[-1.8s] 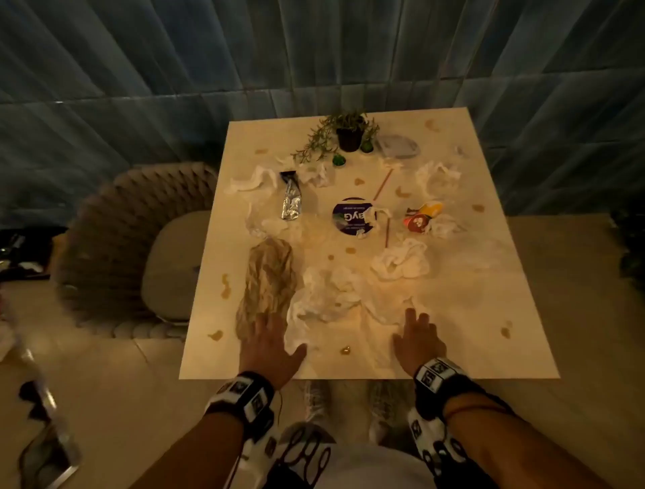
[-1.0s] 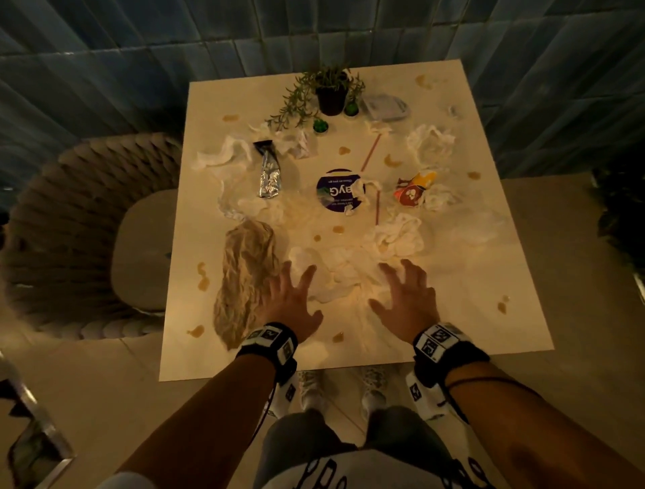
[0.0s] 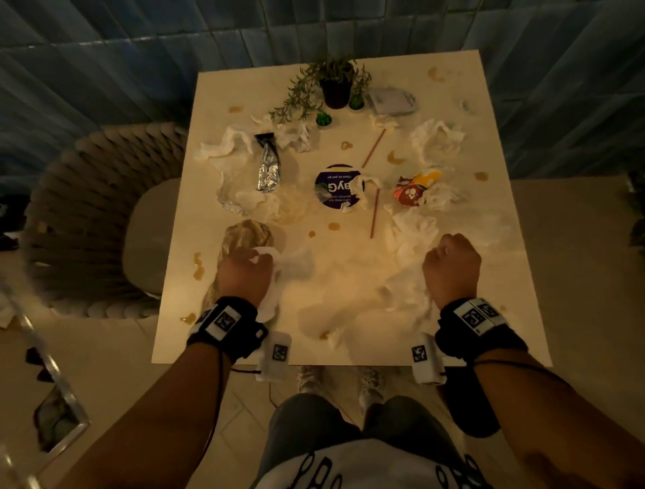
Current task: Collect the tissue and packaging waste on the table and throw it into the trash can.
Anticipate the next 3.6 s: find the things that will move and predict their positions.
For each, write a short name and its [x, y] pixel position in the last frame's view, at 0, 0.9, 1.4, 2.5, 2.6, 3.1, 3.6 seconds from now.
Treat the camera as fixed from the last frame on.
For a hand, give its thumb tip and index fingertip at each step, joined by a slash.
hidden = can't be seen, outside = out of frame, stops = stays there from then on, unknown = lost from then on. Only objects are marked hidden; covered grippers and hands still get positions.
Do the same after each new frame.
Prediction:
crumpled brown paper bag: [240, 247] [255, 237] [260, 191] [283, 197] [280, 192] [286, 177] hidden
white tissue sheet: [274, 277] [252, 223] [240, 192] [262, 213] [263, 207] [277, 130] [278, 101]
long white tissue: [398, 297] [360, 272] [351, 259] [395, 218] [413, 200] [429, 215] [418, 176]
crumpled clear plastic film: [277, 206] [277, 206] [277, 206] [339, 183] [338, 181] [338, 181] [351, 190]
left hand: [263, 253]/[259, 261] [266, 256]/[256, 259] [269, 209]/[257, 233] [275, 212]/[273, 202] [274, 210]/[269, 202] [327, 153]/[304, 140] [344, 183]/[345, 173]
right hand: [435, 253]/[437, 260] [402, 271]/[399, 244] [397, 305]/[392, 288] [424, 257]/[419, 252] [460, 231]/[464, 223] [451, 229]/[476, 239] [449, 199]/[465, 160]

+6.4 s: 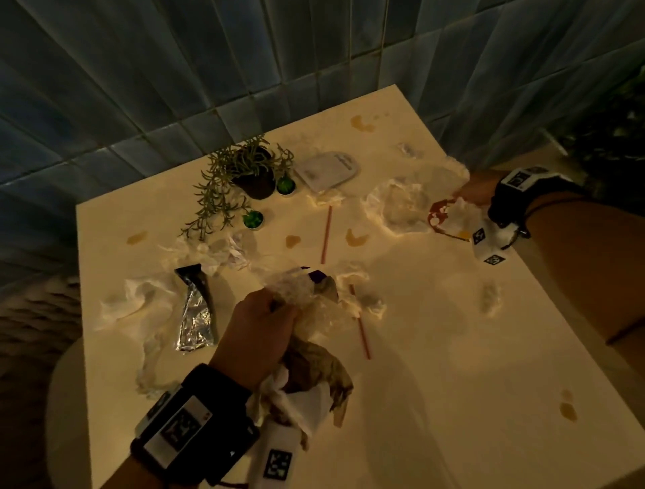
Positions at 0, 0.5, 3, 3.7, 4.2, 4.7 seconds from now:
crumpled brown paper bag: [314, 371] [315, 373] hidden [522, 411] stops
white tissue sheet: [297, 403] [292, 396] [550, 456] [515, 451] [537, 453] [553, 442]
long white tissue: [466, 217] [398, 244] [584, 484] [596, 467] [596, 467] [574, 450]
round crumpled white tissue: [398, 205] [378, 198] hidden hidden hidden hidden
crumpled clear plastic film: [307, 300] [301, 298] [560, 439] [560, 439] [560, 439] hidden
left hand: [298, 296]/[301, 313] [290, 300]/[292, 316] [549, 448]/[535, 437] [528, 469]/[487, 429] [545, 458]/[535, 457] [542, 440]/[540, 433]
right hand: [446, 197]/[456, 193] [378, 204]/[395, 161] [596, 465]/[587, 463] [565, 487]/outside [557, 468]/[554, 476] [553, 468]/[566, 443]

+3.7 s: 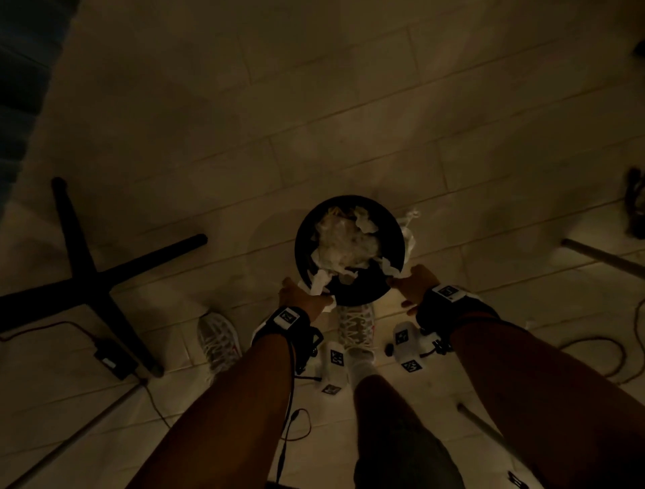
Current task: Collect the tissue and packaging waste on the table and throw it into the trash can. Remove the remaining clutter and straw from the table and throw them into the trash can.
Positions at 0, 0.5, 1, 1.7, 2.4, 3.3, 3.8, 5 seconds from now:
white tissue sheet: [321, 282] [334, 272] [350, 241] [346, 237] [320, 263] [320, 263] [320, 263] hidden
long white tissue: [407, 237] [407, 237] [410, 217] [452, 203] [392, 234] [362, 223] [344, 250] hidden
left hand: [333, 297]/[283, 280] [339, 273]/[335, 277] [333, 251]/[333, 242] [322, 251]/[330, 253] [293, 300]/[299, 298] [312, 288]/[319, 292] [312, 314]/[320, 314] unknown
right hand: [387, 281]/[409, 274] [365, 269]/[373, 277] [397, 254]/[403, 214] [454, 215]/[461, 213] [339, 260]/[335, 247] [354, 258]/[351, 250] [344, 279]/[342, 261] unknown

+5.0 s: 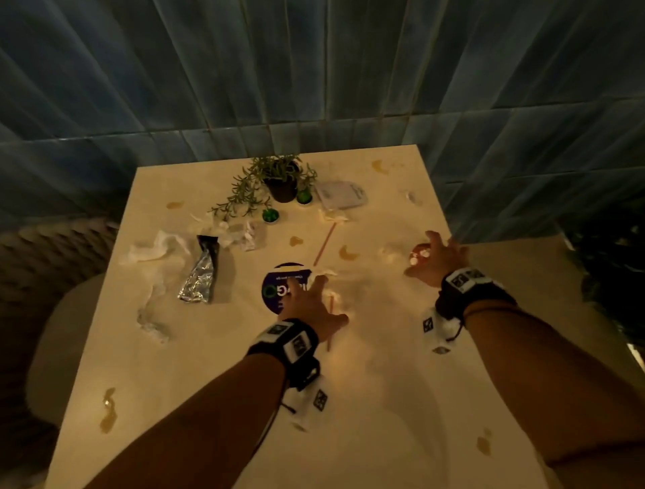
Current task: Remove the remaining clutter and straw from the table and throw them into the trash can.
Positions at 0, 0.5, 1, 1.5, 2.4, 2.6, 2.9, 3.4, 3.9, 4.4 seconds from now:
silver foil wrapper: [202, 270] [202, 270] [202, 270] [202, 270] [184, 252] [178, 247] [186, 247] [162, 227] [120, 234] [185, 254]
red and yellow snack wrapper: [420, 255] [414, 259] hidden hidden hidden hidden hidden [230, 246] [243, 237] [259, 227]
twisted white tissue: [157, 248] [157, 248] [157, 248] [157, 248] [158, 240] [155, 237] [168, 232] [187, 226] [159, 254] [164, 236]
crumpled printed paper: [242, 236] [242, 236] [242, 236] [242, 236] [237, 229] [238, 233] [236, 237] [200, 210] hidden hidden
thin white tissue piece: [207, 223] [207, 223] [207, 223] [207, 223] [207, 223] [207, 223] [207, 223] [207, 223] [198, 235] [238, 177]
left hand: [349, 318]/[326, 280] [331, 299]/[330, 273] [296, 246]/[287, 249] [225, 270]/[193, 269] [177, 273]/[178, 272] [183, 272]/[167, 250] [193, 260]/[170, 239] [166, 237]/[167, 245] [133, 243]/[138, 243] [184, 267]/[184, 268]
right hand: [402, 273]/[429, 232] [409, 268]/[417, 254] [380, 257]/[384, 247] [273, 235]/[261, 209] [241, 252]/[246, 230] [238, 252]/[246, 217] [233, 252]/[240, 237] [205, 216]/[199, 183] [202, 240]/[205, 221] [232, 188]/[235, 185]

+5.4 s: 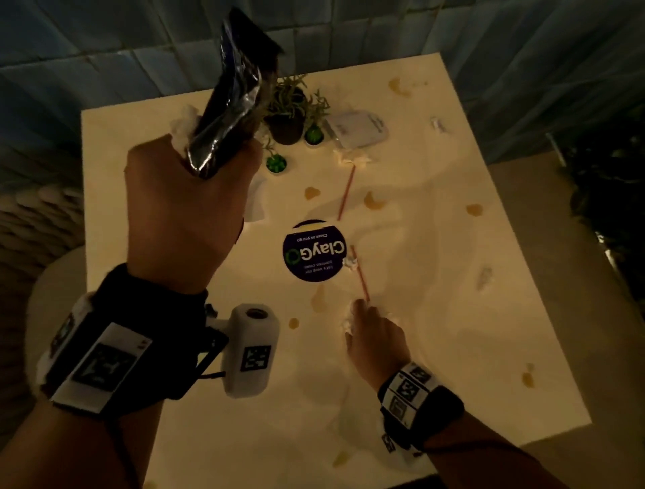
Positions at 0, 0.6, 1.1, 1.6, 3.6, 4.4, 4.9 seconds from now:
silver foil wrapper: [232, 96] outside outside [560, 407] outside hidden hidden
red and yellow snack wrapper: hidden [607, 466] outside [515, 439] hidden hidden hidden
twisted white tissue: [185, 129] outside outside [549, 449] hidden hidden hidden
thin white tissue piece: [351, 321] [639, 371] outside [518, 416] hidden hidden hidden
red straw: [361, 274] [361, 274] [361, 274] [361, 274] [361, 274] [361, 274] [374, 260]
left hand: [254, 137]/[245, 165] outside outside [556, 412]/[563, 427] outside [364, 271]/[344, 270] [360, 277]/[353, 275]
right hand: [347, 342]/[357, 314] [608, 382]/[606, 381] outside [524, 425]/[518, 422] outside [472, 280]/[484, 271] [383, 223]/[382, 231]

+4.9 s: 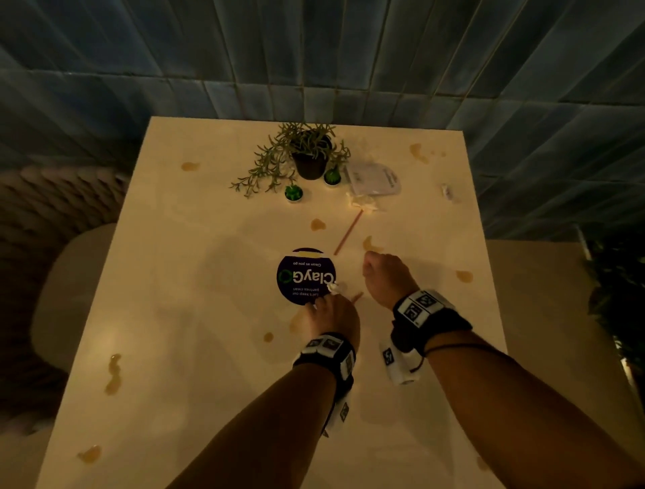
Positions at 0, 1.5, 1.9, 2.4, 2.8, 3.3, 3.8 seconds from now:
red straw: [355, 298] [346, 222] [350, 226] [350, 230] [349, 221] hidden hidden
red straw: [349, 232] [353, 223] [354, 222] [360, 228] [346, 217] [395, 163] [398, 188]
clear plastic package: [372, 179] [372, 179] [372, 179] [372, 179] [372, 179] [372, 179] [389, 177]
left hand: [338, 310]/[334, 308] [348, 234]/[336, 230] [341, 237]/[339, 238] [344, 243]/[339, 240] [337, 243]/[345, 220] [387, 176]/[372, 162] [383, 181]/[374, 176]
right hand: [369, 266]/[367, 273] [365, 206]/[368, 194] [364, 203]/[365, 196] [406, 196]/[410, 192] [476, 205]/[473, 199] [438, 187]/[466, 178] [448, 195]/[459, 186]

